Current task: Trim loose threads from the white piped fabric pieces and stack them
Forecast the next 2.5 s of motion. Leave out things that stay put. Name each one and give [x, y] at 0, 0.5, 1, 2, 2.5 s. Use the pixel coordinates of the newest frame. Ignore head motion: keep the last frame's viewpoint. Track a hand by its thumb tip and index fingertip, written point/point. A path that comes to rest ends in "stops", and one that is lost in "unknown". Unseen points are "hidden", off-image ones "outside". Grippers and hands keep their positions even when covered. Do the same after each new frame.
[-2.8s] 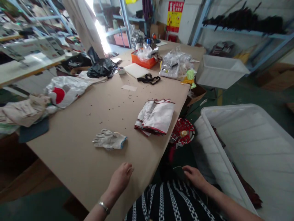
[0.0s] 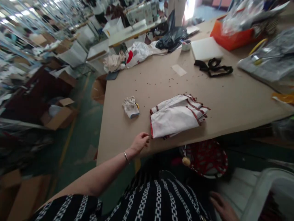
white and red patterned piped fabric piece: [177, 120] [178, 120] [176, 119] [163, 142] [169, 159]
left hand: [149, 136]/[149, 137] [154, 136]/[154, 136] [152, 135]/[153, 136] [138, 177]/[133, 189] [148, 201]/[149, 200]

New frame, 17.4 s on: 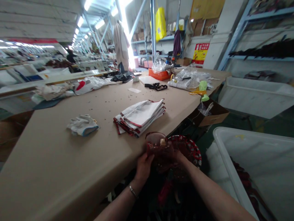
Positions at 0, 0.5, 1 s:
white and red patterned piped fabric piece: [160, 152] [173, 139] [181, 160]
left hand: [154, 156]/[154, 154] [152, 146]/[153, 144] [134, 129]/[138, 124]

